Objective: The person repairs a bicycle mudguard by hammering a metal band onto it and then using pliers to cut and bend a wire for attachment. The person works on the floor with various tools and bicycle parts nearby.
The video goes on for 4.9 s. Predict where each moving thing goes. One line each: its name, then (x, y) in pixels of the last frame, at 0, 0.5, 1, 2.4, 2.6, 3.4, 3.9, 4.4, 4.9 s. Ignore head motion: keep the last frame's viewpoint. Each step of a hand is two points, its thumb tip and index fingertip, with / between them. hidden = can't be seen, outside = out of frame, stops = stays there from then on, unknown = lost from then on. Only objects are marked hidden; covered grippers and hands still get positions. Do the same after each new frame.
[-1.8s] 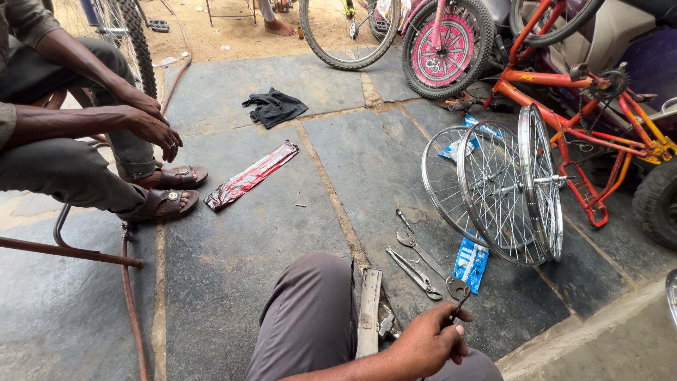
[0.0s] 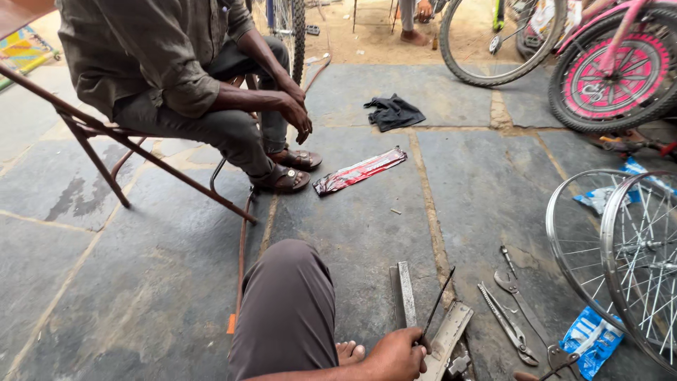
curved bicycle mudguard with flap and wire stays: (444, 341) (436, 362) (442, 332) (422, 330) (420, 329) (433, 347) (439, 342) (435, 317) (416, 262)
left hand: (423, 350)/(422, 353) outside (405, 351)/(426, 336) (426, 337)/(430, 294) (424, 339)/(430, 298) (439, 367)/(444, 329) (448, 364)/(452, 327) (448, 347)/(451, 312) (431, 280)/(436, 258)

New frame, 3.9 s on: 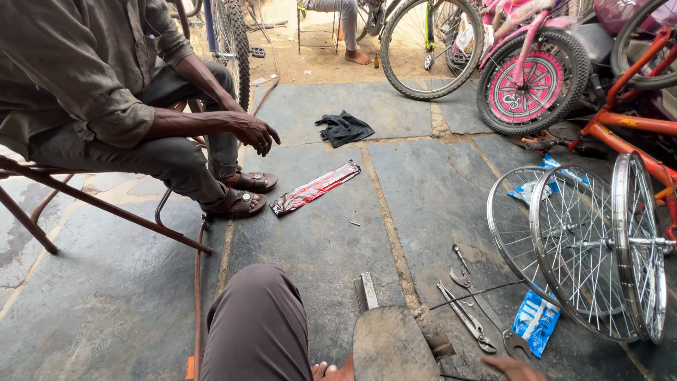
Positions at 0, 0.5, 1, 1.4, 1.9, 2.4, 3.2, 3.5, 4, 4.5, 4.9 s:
curved bicycle mudguard with flap and wire stays: (402, 347) (396, 323) (372, 274) (345, 271) (390, 326) (390, 335) (398, 338) (398, 327) (401, 331) (402, 336) (396, 352)
steel slip-joint pliers: hidden hidden hidden hidden (460, 304) (495, 296) (456, 295) (462, 298) (462, 298) (459, 299) (469, 295)
left hand: (412, 368)/(413, 330) (410, 351)/(410, 317) (388, 289)/(390, 267) (348, 231)/(351, 199) (392, 278)/(416, 250) (392, 296)/(423, 267) (409, 311)/(430, 271) (421, 316)/(437, 273) (435, 311)/(439, 279) (438, 312)/(436, 281) (433, 316)/(425, 284)
right hand: (485, 370)/(492, 365) (529, 360)/(539, 360) outside outside (487, 338)/(478, 305) (512, 322)/(506, 285) (480, 315)/(462, 282) (480, 317)/(482, 291) (470, 314)/(487, 310) (465, 309)/(482, 308) (499, 325)/(484, 292)

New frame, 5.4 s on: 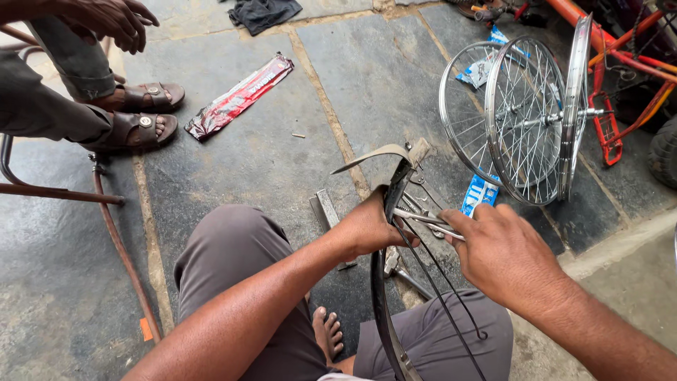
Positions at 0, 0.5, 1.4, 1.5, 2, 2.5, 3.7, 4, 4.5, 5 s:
curved bicycle mudguard with flap and wire stays: (379, 288) (381, 291) (381, 293) (381, 292) (381, 288) (384, 288) (393, 300) (392, 298) (394, 307) (394, 304)
steel slip-joint pliers: (428, 222) (426, 223) (428, 225) (435, 222) (470, 260) (467, 225) (439, 278) (436, 229) (441, 259) (428, 246)
left hand: (419, 244)/(400, 196) (419, 244)/(398, 204) (423, 251)/(408, 217) (423, 250)/(408, 216) (416, 236)/(403, 208) (403, 197)/(405, 213) (399, 201)/(410, 225) (412, 222)/(409, 236) (412, 224)/(412, 233) (411, 224)/(412, 229)
right hand: (452, 243)/(442, 210) (449, 240)/(465, 229) (452, 244)/(455, 223) (458, 242)/(465, 231) (461, 298)/(483, 294) (511, 245)/(517, 232) (451, 287)/(446, 259) (459, 250)/(457, 229) (475, 280)/(459, 251) (445, 264)/(452, 256)

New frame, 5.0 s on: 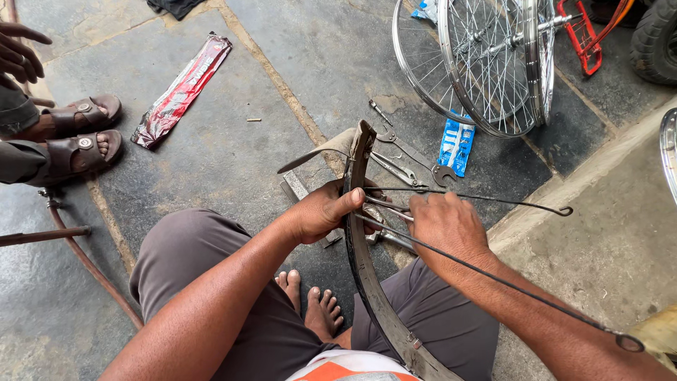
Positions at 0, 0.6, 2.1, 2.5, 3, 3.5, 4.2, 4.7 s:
curved bicycle mudguard with flap and wire stays: (365, 277) (365, 278) (368, 288) (363, 285) (365, 288) (369, 281) (375, 278) (378, 283)
steel slip-joint pliers: (394, 208) (397, 212) (384, 217) (385, 222) (387, 220) (509, 270) hidden hidden
left hand: (361, 193)/(376, 194) (374, 202)/(385, 202) (363, 174)/(381, 209) (370, 187)/(376, 217) (375, 194)/(380, 219) (357, 176)/(378, 190) (348, 169)/(380, 187) (354, 169)/(382, 196)
right hand: (414, 223)/(420, 213) (408, 221)/(415, 212) (402, 232)/(411, 218) (401, 234)/(418, 229) (395, 234)/(420, 234) (508, 282)/(519, 285) (472, 218)/(452, 216) (472, 196)/(451, 201)

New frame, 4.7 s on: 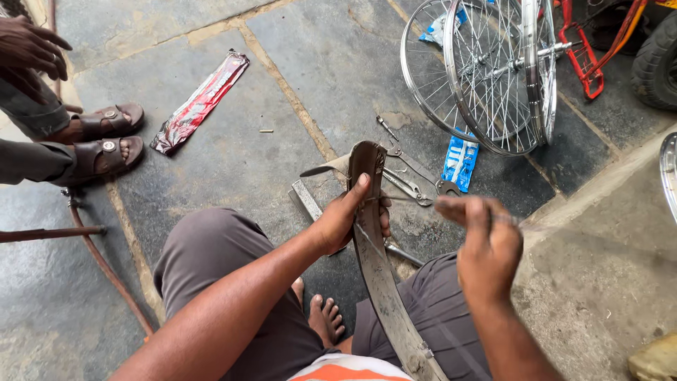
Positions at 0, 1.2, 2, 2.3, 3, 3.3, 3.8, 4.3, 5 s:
curved bicycle mudguard with flap and wire stays: (381, 286) (377, 271) (374, 233) (356, 257) (397, 258) (323, 281) (298, 201) (314, 176) (289, 178)
left hand: (361, 176)/(388, 203) (356, 168)/(383, 197) (359, 122)/(383, 159) (392, 156)/(405, 200) (402, 231)/(411, 257) (371, 210)/(387, 244) (307, 181)/(342, 188) (330, 186)/(350, 180) (319, 196)/(320, 199)
right hand: (472, 203)/(452, 208) (459, 211)/(445, 214) (445, 125)/(430, 132) (444, 189)/(426, 118) (451, 235)/(435, 183) (505, 150)/(467, 151) (477, 195)/(489, 133) (494, 229)/(535, 148) (433, 243)/(490, 159)

